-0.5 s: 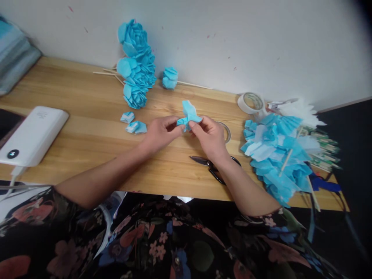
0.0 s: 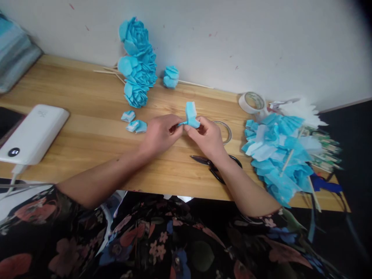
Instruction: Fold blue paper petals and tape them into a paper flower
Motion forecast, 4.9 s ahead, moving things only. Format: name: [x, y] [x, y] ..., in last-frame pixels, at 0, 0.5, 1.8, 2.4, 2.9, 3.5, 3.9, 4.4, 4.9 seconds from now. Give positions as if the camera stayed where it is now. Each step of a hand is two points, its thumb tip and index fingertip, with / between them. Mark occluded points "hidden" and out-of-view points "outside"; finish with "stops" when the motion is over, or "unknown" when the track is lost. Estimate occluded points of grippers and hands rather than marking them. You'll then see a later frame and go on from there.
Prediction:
larger blue paper petal: [192, 115] [188, 114] [189, 113] [191, 120] [192, 124] [197, 126] stops
left hand: [181, 126]/[177, 134] [183, 124]/[182, 131] [187, 117]/[179, 122] [179, 120]/[179, 121] [176, 120]/[179, 119] [186, 127]/[188, 116] [185, 125]/[182, 127] [182, 121]/[178, 121] [184, 127]/[184, 129]
right hand: [184, 127]/[192, 132] [187, 125]/[190, 131] [188, 120]/[188, 125] [202, 116]/[203, 100] [186, 125]/[186, 123] [190, 124]/[188, 117] [190, 127]/[186, 115] [192, 124]/[189, 114] [190, 127]/[186, 116]

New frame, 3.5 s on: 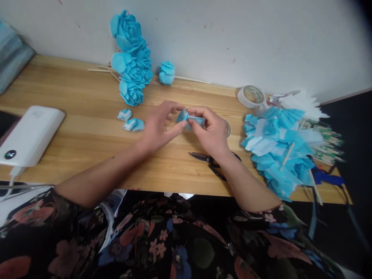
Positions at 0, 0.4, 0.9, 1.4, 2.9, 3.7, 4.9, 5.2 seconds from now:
larger blue paper petal: [195, 122] [193, 122] [195, 121] [194, 123] [191, 121] [192, 126] [199, 130] [198, 128]
smaller blue paper petal: [183, 118] [181, 126] [182, 122] [185, 121] [183, 125] [183, 129] [182, 128] [182, 124]
left hand: [183, 123]/[185, 112] [182, 121]/[179, 124] [179, 117]/[175, 117] [181, 124]/[181, 126] [180, 122]/[177, 127] [187, 122]/[179, 127] [185, 122]/[179, 126] [184, 113]/[178, 122]
right hand: [188, 121]/[185, 113] [187, 123]/[183, 112] [189, 121]/[186, 110] [188, 123]/[183, 113] [183, 122]/[184, 124] [183, 123]/[183, 125] [192, 124]/[193, 127] [192, 122]/[192, 125]

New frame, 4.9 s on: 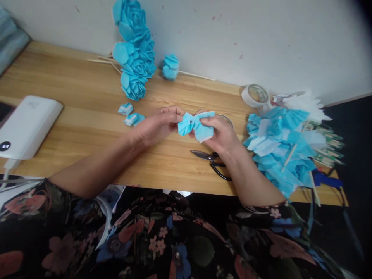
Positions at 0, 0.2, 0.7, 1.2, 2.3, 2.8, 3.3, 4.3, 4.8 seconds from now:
larger blue paper petal: [203, 127] [202, 125] [194, 123] [192, 121] [191, 131] [190, 123] [194, 124] [199, 129] [199, 129]
smaller blue paper petal: [185, 125] [185, 121] [181, 123] [178, 120] [180, 123] [182, 100] [181, 117] [174, 119] [184, 122]
left hand: [189, 119]/[182, 123] [188, 109]/[181, 119] [188, 116]/[183, 116] [179, 113]/[177, 114] [183, 113]/[176, 115] [173, 94]/[177, 101] [182, 104]/[175, 106] [182, 120]/[179, 123] [182, 120]/[178, 121]
right hand: [197, 120]/[197, 124] [196, 119]/[196, 122] [188, 119]/[188, 120] [197, 108]/[188, 122] [190, 119]/[192, 123] [195, 117]/[194, 119] [197, 116]/[197, 118] [193, 122]/[194, 124] [198, 115]/[198, 118]

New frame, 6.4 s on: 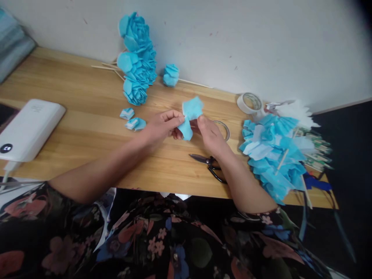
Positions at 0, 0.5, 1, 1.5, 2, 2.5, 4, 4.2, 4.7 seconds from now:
larger blue paper petal: [193, 108] [199, 107] [197, 109] [197, 111] [200, 111] [192, 112] [193, 111] [192, 111] [189, 113]
smaller blue paper petal: [185, 129] [186, 131] [184, 135] [182, 141] [179, 141] [182, 139] [178, 138] [178, 137] [181, 140]
left hand: [189, 117]/[181, 124] [191, 113]/[185, 129] [192, 129]/[186, 132] [188, 131]/[185, 132] [186, 131]/[182, 132] [187, 130]/[182, 131] [181, 129]/[179, 129] [181, 129]/[179, 129] [185, 134]/[183, 135]
right hand: [196, 116]/[188, 128] [189, 121]/[194, 114] [191, 123]/[196, 121] [193, 126]/[198, 125] [196, 127]/[198, 126] [193, 120]/[189, 118] [190, 123]/[188, 113] [191, 121]/[188, 112] [194, 116]/[185, 112]

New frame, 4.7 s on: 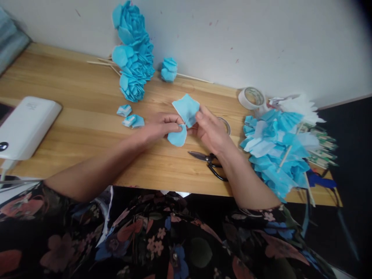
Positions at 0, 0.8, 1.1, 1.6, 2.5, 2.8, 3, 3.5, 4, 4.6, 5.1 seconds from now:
larger blue paper petal: [187, 109] [200, 102] [198, 103] [191, 108] [206, 98] [196, 107] [193, 110] [189, 117] [186, 125] [185, 121] [179, 109]
smaller blue paper petal: [178, 136] [175, 128] [176, 137] [170, 139] stops
thin white tape strip: [185, 124] [198, 120] [197, 120] [189, 124] [183, 115] [175, 104] [170, 97] [176, 104] [187, 115] [200, 112] [196, 151]
left hand: [183, 131]/[181, 132] [182, 125]/[178, 125] [178, 131]/[183, 127] [191, 128]/[185, 132] [183, 117]/[176, 122] [177, 105]/[173, 116] [174, 97]/[175, 107] [183, 107]/[183, 117] [185, 116]/[180, 127] [186, 116]/[186, 123] [177, 110]/[183, 111]
right hand: [192, 111]/[184, 108] [196, 108]/[196, 97] [194, 109]/[195, 94] [187, 114]/[192, 96] [201, 107]/[209, 86] [192, 114]/[202, 90] [190, 118]/[200, 90] [187, 124]/[190, 101] [193, 113]/[192, 110] [203, 106]/[203, 116] [196, 144]/[204, 156]

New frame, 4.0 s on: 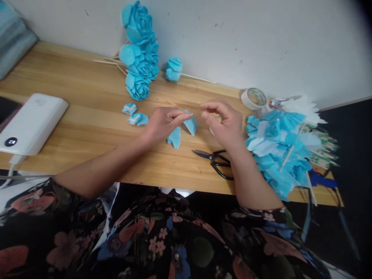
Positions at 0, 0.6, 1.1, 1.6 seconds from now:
larger blue paper petal: [191, 123] [191, 119] [184, 108] [186, 106]
thin white tape strip: [192, 114] [205, 111] [204, 147] hidden
left hand: [190, 115]/[185, 125] [192, 114]/[191, 121] [182, 109]/[188, 110] [179, 109]/[187, 103]
right hand: [199, 111]/[198, 109] [209, 104]/[208, 115] [205, 140]/[211, 152] [183, 191]/[175, 191]

